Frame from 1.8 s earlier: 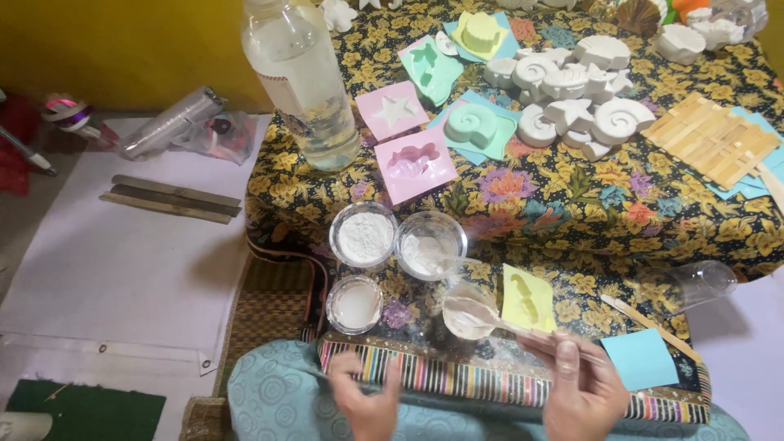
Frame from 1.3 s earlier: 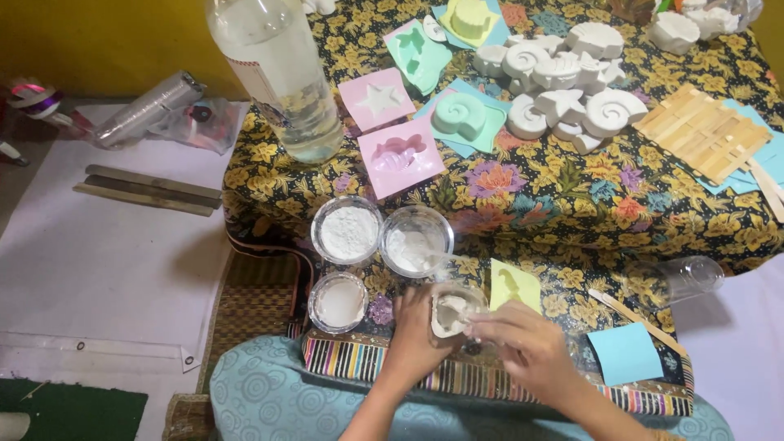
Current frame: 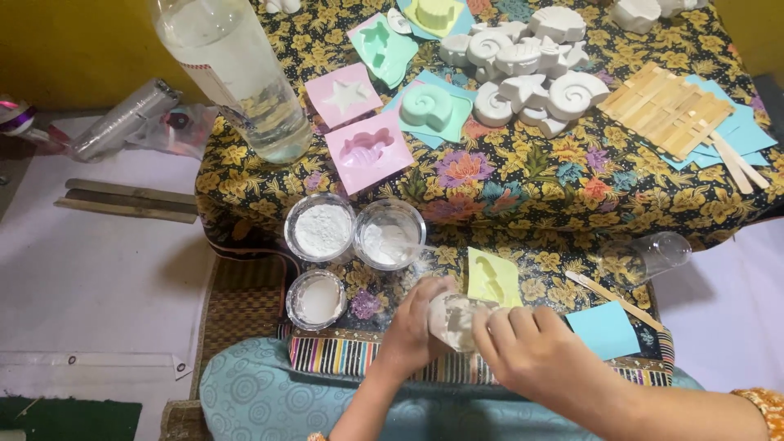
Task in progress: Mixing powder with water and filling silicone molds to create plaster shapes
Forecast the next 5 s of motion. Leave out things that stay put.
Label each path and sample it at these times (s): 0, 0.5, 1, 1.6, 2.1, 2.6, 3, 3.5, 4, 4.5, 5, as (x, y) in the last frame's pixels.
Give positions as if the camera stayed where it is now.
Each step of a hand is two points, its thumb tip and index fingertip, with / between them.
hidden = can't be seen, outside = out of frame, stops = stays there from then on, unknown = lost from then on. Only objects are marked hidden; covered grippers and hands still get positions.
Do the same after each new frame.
plaster-coated mixing cup: (456, 322) (469, 324) (464, 321) (457, 310) (428, 305) stops
clear plastic spoon with plaster: (466, 322) (499, 321) (488, 338) (487, 321) (525, 295) (521, 292) (501, 306) (513, 308) (519, 307) (519, 307) (525, 311)
yellow silicone seahorse mold: (494, 278) (494, 278) (494, 278) (494, 278) (494, 278) (494, 278) (493, 289) (504, 292) stops
left hand: (463, 337)/(449, 277) (461, 304)/(464, 292) (457, 301)/(456, 283) (464, 323)/(439, 273) (462, 328)/(410, 269) (484, 332)/(472, 314) (483, 323)/(483, 331) (489, 318)/(499, 326) (487, 311)/(502, 313) (490, 314)/(503, 320) (491, 316)/(504, 321)
right hand: (514, 327)/(492, 300) (520, 338)/(507, 324) (502, 348)/(486, 340) (511, 341)/(495, 323) (558, 330)/(547, 312) (548, 328)/(544, 308) (525, 340)/(531, 328) (541, 342)/(544, 328) (548, 345)/(548, 328) (545, 345)/(546, 326) (556, 351)/(556, 335)

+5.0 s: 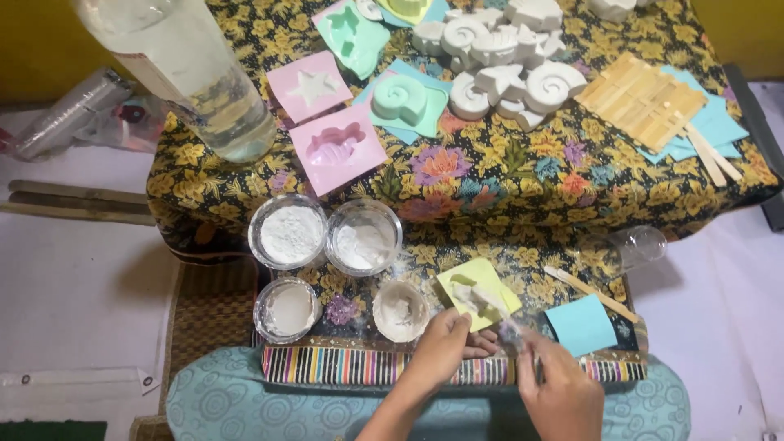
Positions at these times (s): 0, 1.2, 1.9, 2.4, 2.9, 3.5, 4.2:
clear plastic spoon with plaster: (500, 312) (508, 306) (511, 306) (502, 313) (494, 311) (499, 312) (490, 325)
left hand: (467, 318)/(479, 322) (468, 323)/(479, 332) (470, 326)/(483, 332) (476, 331)/(486, 342) (474, 328)/(488, 340) (471, 323)/(476, 317) (415, 352)/(364, 313)
right hand: (531, 352)/(531, 336) (545, 334)/(547, 317) (549, 335)/(553, 319) (538, 347)/(537, 334) (520, 342)/(519, 328) (528, 338)/(530, 324) (527, 356)/(525, 342)

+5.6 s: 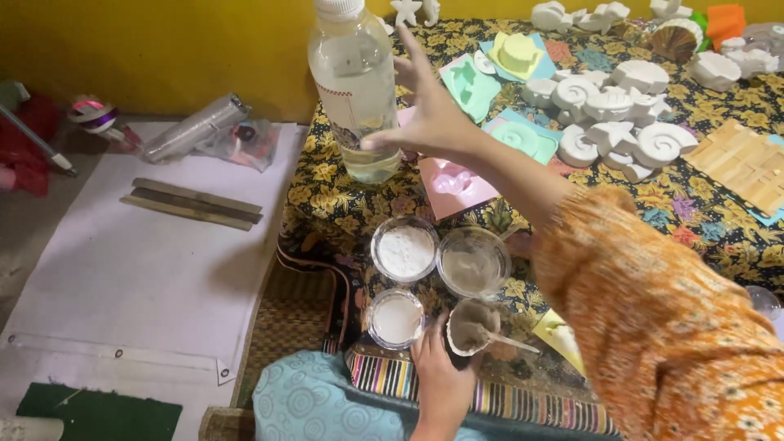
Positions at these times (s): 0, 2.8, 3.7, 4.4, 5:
clear water bottle: (355, 92) (576, 428) (566, 402) (575, 415) (572, 411)
white bottle cap: (339, 6) (451, 388) (455, 378) (501, 356) (422, 404)
left hand: (483, 351)/(446, 311) (471, 382)/(450, 359) (483, 380)/(456, 353) (511, 396)/(510, 335) (413, 418)/(414, 378)
right hand: (366, 150)/(400, 22) outside/(570, 393) outside/(564, 368) outside/(559, 377) outside/(560, 377)

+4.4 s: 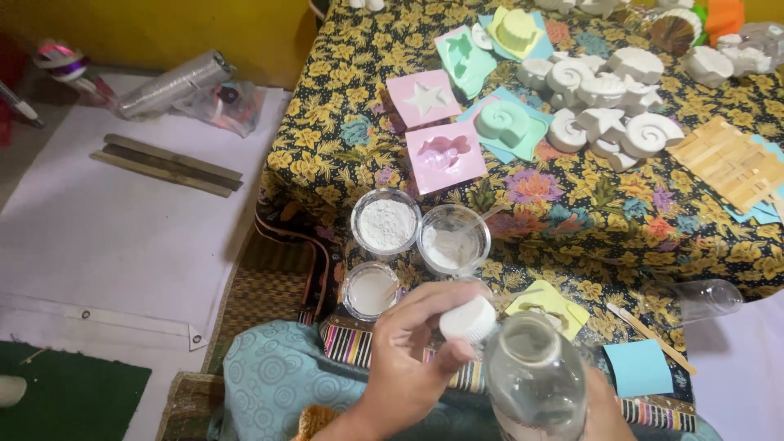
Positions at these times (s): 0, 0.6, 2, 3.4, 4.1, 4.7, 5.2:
plaster-coated mixing cup: (464, 305) (464, 305) (464, 305) (464, 305) (477, 315) stops
clear plastic spoon with plaster: (501, 298) (501, 298) (501, 298) (501, 298) (497, 326) (491, 327) (489, 324)
clear water bottle: (535, 380) (535, 379) (514, 343) (353, 95) stops
white bottle cap: (468, 321) (392, 369) (513, 290) outside hidden hidden hidden
left hand: (469, 348)/(475, 296) (381, 379)/(385, 343) (512, 329)/(545, 307) (467, 361)/(432, 317) (481, 345)/(458, 295) (475, 350)/(457, 293) (472, 352)/(456, 288)
right hand: (510, 415)/(524, 346) (531, 432)/(526, 347) (513, 408)/(508, 304) (390, 165)/(403, 57) (520, 356)/(514, 340) (509, 352)/(502, 342) (516, 363)/(509, 349)

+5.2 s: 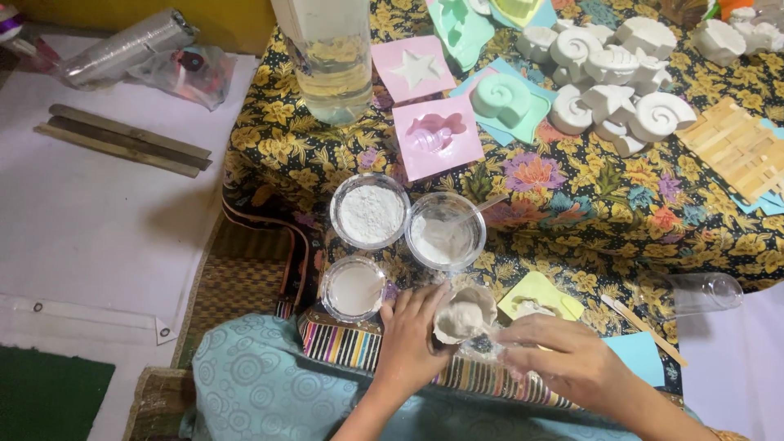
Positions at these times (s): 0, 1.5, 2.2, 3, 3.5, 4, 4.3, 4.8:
clear plastic spoon with plaster: (481, 326) (484, 304) (504, 332) (500, 320) (489, 316) (498, 320) (489, 321) (484, 324)
left hand: (459, 348)/(444, 281) (474, 344)/(453, 295) (477, 350)/(452, 293) (476, 344)/(454, 294) (473, 347)/(456, 288) (473, 347)/(456, 288) (478, 350)/(457, 286) (468, 347)/(460, 284)
right hand: (509, 367)/(503, 353) (502, 302)/(499, 296) (518, 363)/(516, 353) (521, 336)/(517, 327) (508, 350)/(507, 338) (520, 345)/(513, 338) (517, 323)/(506, 327) (512, 360)/(505, 355)

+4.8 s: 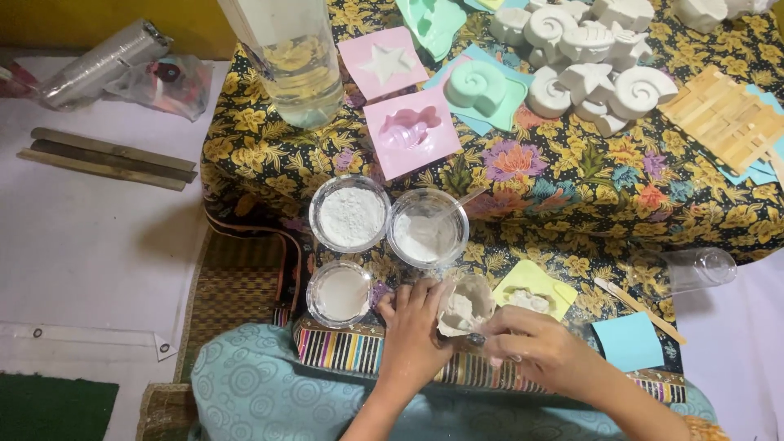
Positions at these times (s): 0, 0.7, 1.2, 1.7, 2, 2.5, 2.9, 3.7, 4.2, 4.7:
clear plastic spoon with plaster: (472, 321) (468, 319) (489, 319) (471, 318) (479, 308) (479, 317) (475, 315) (495, 277) stops
left hand: (459, 344)/(447, 281) (457, 347)/(442, 284) (452, 344)/(441, 284) (455, 343)/(439, 284) (460, 339)/(438, 286) (466, 340)/(439, 287) (471, 345)/(439, 285) (460, 364)/(426, 316) (440, 367)/(407, 310) (373, 334)/(306, 305)
right hand: (500, 356)/(492, 352) (509, 346)/(501, 346) (504, 332)/(504, 327) (503, 341)/(491, 336) (510, 329)/(501, 330) (506, 333)/(499, 330) (494, 326)/(490, 324) (348, 303)/(344, 292) (348, 296)/(339, 287) (370, 304)/(354, 299)

